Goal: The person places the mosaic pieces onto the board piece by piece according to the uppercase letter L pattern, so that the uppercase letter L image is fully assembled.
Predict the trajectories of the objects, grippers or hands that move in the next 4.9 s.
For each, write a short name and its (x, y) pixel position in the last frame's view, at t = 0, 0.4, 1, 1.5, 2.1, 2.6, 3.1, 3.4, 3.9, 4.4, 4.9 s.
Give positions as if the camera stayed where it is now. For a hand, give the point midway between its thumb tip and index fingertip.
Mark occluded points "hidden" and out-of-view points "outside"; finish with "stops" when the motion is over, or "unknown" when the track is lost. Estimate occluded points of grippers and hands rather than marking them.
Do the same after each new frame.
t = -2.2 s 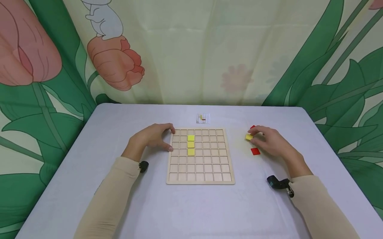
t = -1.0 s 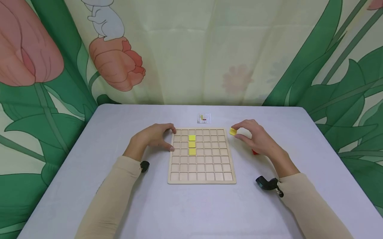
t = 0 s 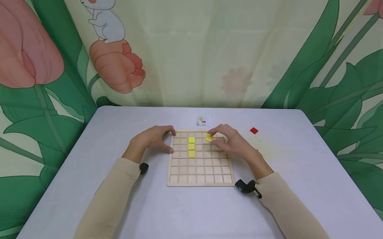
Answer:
yellow square tile: (209, 138) (201, 144) (195, 155) (192, 161) stops
right hand: (212, 139) (204, 144) (197, 155) (194, 160) (193, 162) (199, 158) (211, 155) (218, 152) (227, 151) (241, 146) (251, 149)

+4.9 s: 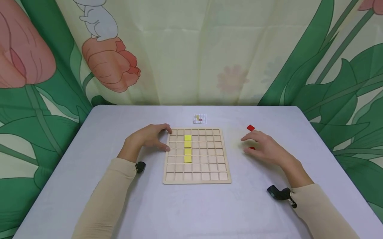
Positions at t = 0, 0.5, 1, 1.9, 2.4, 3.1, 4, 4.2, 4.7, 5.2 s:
red square tile: (252, 148) (252, 148) (252, 151) (246, 146) (237, 144) (224, 142) (203, 148) (199, 151) (196, 156) (196, 159)
right hand: (247, 147) (253, 148) (257, 150) (249, 149) (240, 146) (227, 143) (204, 149) (200, 150) (197, 156) (196, 158)

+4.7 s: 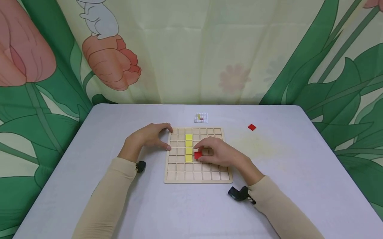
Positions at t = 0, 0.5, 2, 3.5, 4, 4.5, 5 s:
red square tile: (252, 127) (252, 127) (252, 127) (252, 127) (252, 128) (250, 128) (243, 129)
right hand: (198, 155) (197, 157) (233, 135) (252, 128) (254, 129) (252, 129) (246, 131)

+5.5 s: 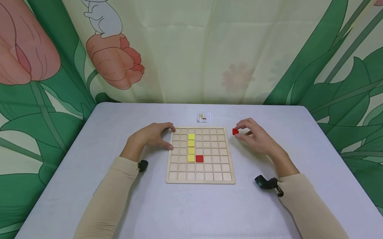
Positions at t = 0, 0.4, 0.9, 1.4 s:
red square tile: (235, 131) (226, 135) (217, 138) (209, 152)
right hand: (238, 134) (229, 137) (219, 141) (211, 155)

